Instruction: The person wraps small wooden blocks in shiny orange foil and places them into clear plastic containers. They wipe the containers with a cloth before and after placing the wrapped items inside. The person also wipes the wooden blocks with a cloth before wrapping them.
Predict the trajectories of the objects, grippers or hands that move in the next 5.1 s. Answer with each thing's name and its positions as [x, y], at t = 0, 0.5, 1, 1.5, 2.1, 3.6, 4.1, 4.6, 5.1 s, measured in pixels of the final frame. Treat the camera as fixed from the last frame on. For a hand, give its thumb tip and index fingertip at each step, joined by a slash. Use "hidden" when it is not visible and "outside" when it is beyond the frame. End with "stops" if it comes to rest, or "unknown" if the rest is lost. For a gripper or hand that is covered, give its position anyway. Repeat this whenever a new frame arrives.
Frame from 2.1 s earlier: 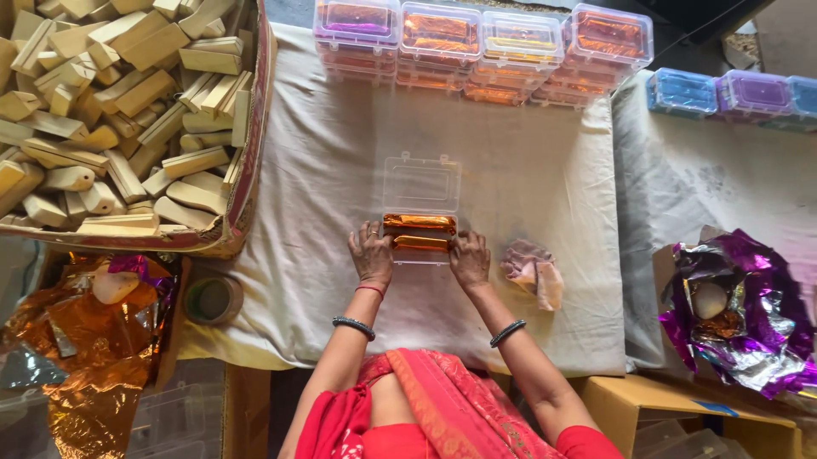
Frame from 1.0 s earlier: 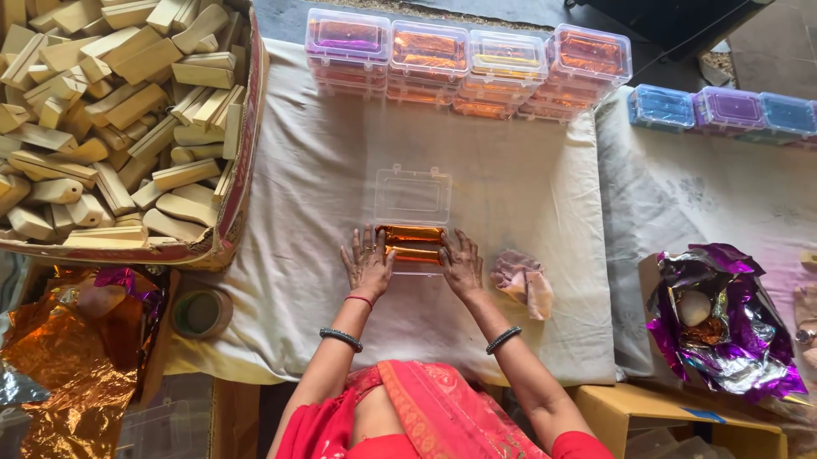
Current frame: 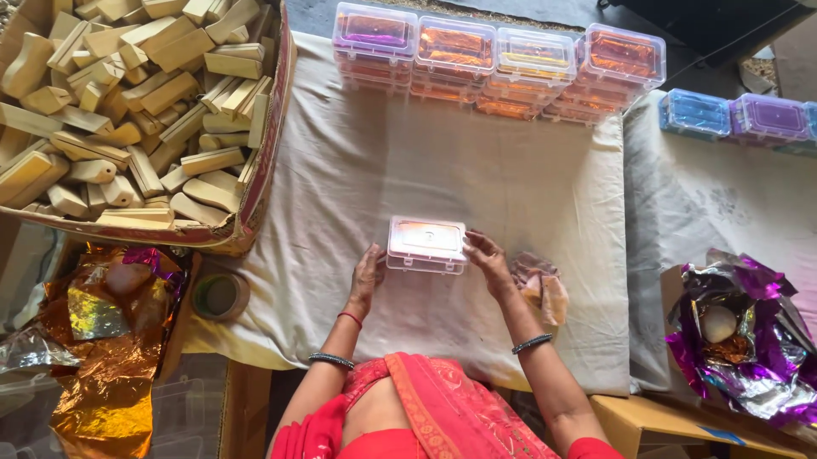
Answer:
clear plastic container with hinged lid: [426, 244] [426, 247] [426, 244] [425, 246] [424, 244] [431, 246] [436, 245] [439, 240] [480, 142]
pink wiping cloth: [540, 286] [540, 286] [540, 286] [540, 286] [540, 286] [540, 286] [540, 286] [540, 286] [556, 285]
left hand: [372, 248]/[376, 242] [391, 262]/[386, 253] [392, 266]/[394, 243] [405, 275]/[400, 248] [402, 274]/[398, 247] [397, 253]/[401, 256] [399, 247]/[401, 254] [402, 248]/[405, 253] [444, 153]/[446, 155]
right hand: [467, 245]/[467, 232] [459, 256]/[462, 242] [457, 253]/[456, 249] [457, 254]/[456, 250] [454, 253]/[456, 250] [464, 263]/[463, 258] [473, 258]/[473, 254] [472, 257]/[467, 254] [519, 263]/[545, 254]

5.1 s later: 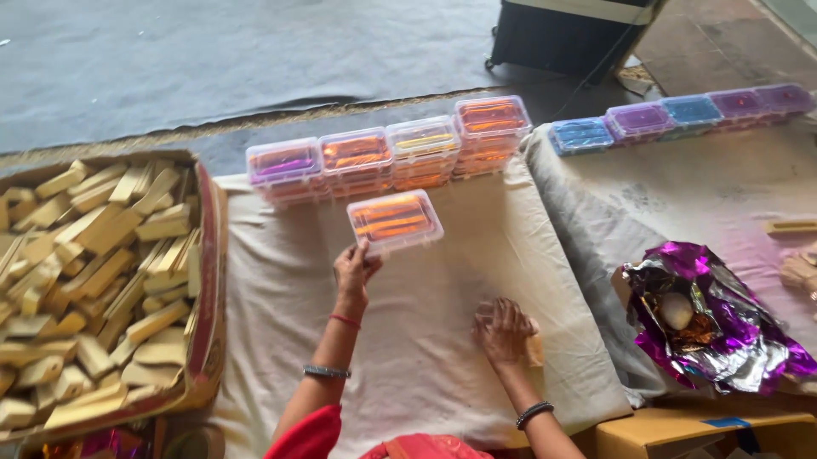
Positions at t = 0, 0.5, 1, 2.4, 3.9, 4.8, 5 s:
clear plastic container with hinged lid: [394, 222] [414, 131] [422, 128] [423, 120] [394, 137] stops
pink wiping cloth: [511, 326] [522, 326] [519, 324] [517, 321] [497, 316] [416, 341] [451, 328]
left hand: [365, 241]/[370, 241] [389, 147]/[391, 154] [394, 150]/[388, 154] [435, 146]/[454, 125] [344, 383]/[348, 378] [342, 386]/[349, 380] [342, 395]/[344, 387]
right hand: [474, 315]/[495, 298] [494, 320]/[510, 304] [492, 319]/[508, 303] [491, 316]/[507, 300] [496, 316]/[524, 303] [429, 358]/[424, 347] [452, 344]/[452, 327]

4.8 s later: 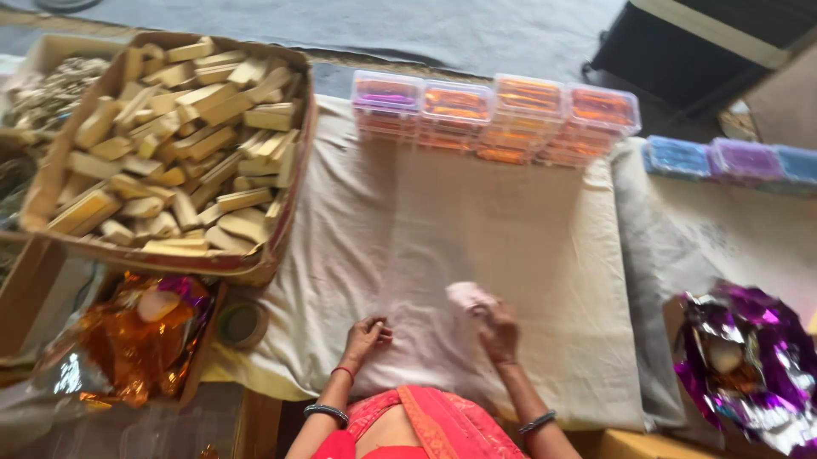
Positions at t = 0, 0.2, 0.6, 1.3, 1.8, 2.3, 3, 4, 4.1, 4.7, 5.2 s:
pink wiping cloth: [470, 298] [506, 297] [517, 295] [517, 294] [513, 299] [509, 297] [490, 281] [459, 259] [459, 258] [433, 281] [440, 278]
small wooden block: [243, 228] [243, 228] [243, 228] [257, 219] [329, 241] [400, 263] [443, 280] [440, 281] [441, 276] [443, 276] [447, 270]
left hand: [381, 321]/[387, 318] [380, 328]/[382, 323] [313, 275]/[315, 267] [258, 239]/[263, 214] [226, 202]/[222, 191] [391, 269]/[398, 267] [440, 304]/[427, 280] [436, 296]/[427, 289] [437, 293]/[427, 287] [434, 303]/[432, 298] [438, 297]/[432, 290]
right hand: [476, 319]/[475, 307] [502, 313]/[507, 298] [506, 310]/[518, 297] [506, 310]/[518, 296] [502, 313]/[514, 300] [497, 312]/[512, 297] [492, 296]/[496, 286] [453, 273]/[451, 259] [463, 257]/[459, 249] [439, 304]/[433, 286] [443, 297]/[436, 281]

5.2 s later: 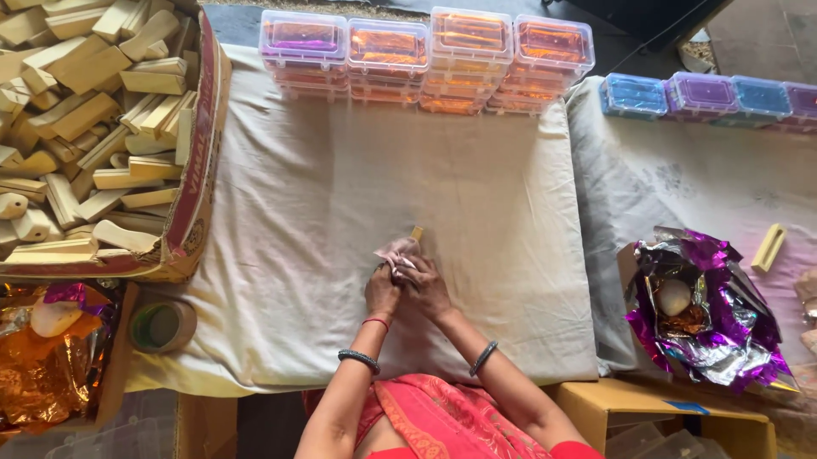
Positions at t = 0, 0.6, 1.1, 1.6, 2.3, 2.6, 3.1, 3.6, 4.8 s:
pink wiping cloth: [401, 255] [390, 259] [388, 248] [386, 253] [427, 240] [392, 235] [389, 236] [396, 233] [411, 239]
small wooden block: [410, 244] [402, 240] [401, 235] [399, 234] [395, 245] [390, 259] [388, 262] [390, 261] [403, 264]
left hand: [402, 274]/[395, 267] [391, 267]/[388, 263] [395, 270]/[388, 263] [392, 271]/[388, 270] [388, 262]/[393, 268] [390, 263]/[396, 270] [387, 261]/[394, 269] [384, 246]/[398, 264] [391, 244]/[418, 241]
right hand: [406, 275]/[397, 259] [404, 275]/[399, 263] [395, 267]/[387, 249] [395, 273]/[385, 258] [431, 265]/[426, 252] [397, 252]/[392, 240] [395, 259]/[389, 243] [396, 245]/[399, 229] [411, 264]/[413, 248]

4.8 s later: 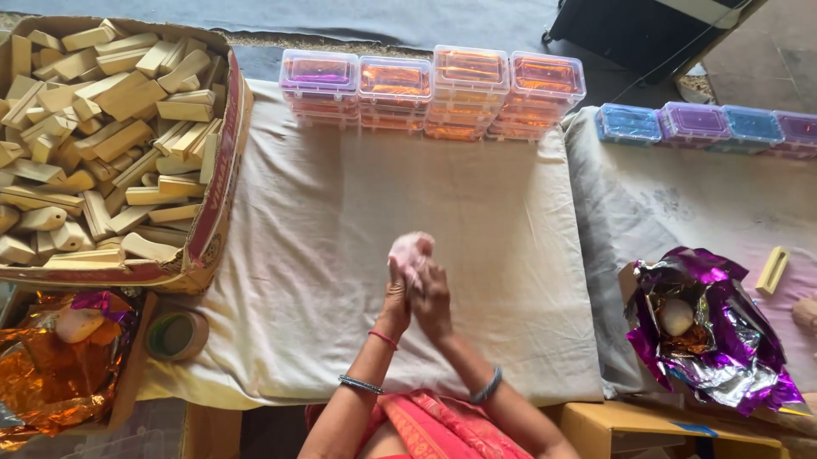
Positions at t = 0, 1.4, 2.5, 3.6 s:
pink wiping cloth: [411, 252] [425, 255] [433, 259] [455, 281]
small wooden block: [405, 278] [417, 306] [422, 267] [505, 244]
left hand: [393, 258]/[419, 256] [419, 277]/[427, 292] [416, 266]/[423, 278] [208, 190]/[182, 171]
right hand: [411, 276]/[413, 261] [427, 249]/[423, 248] [426, 269]/[429, 261] [439, 302]/[455, 281]

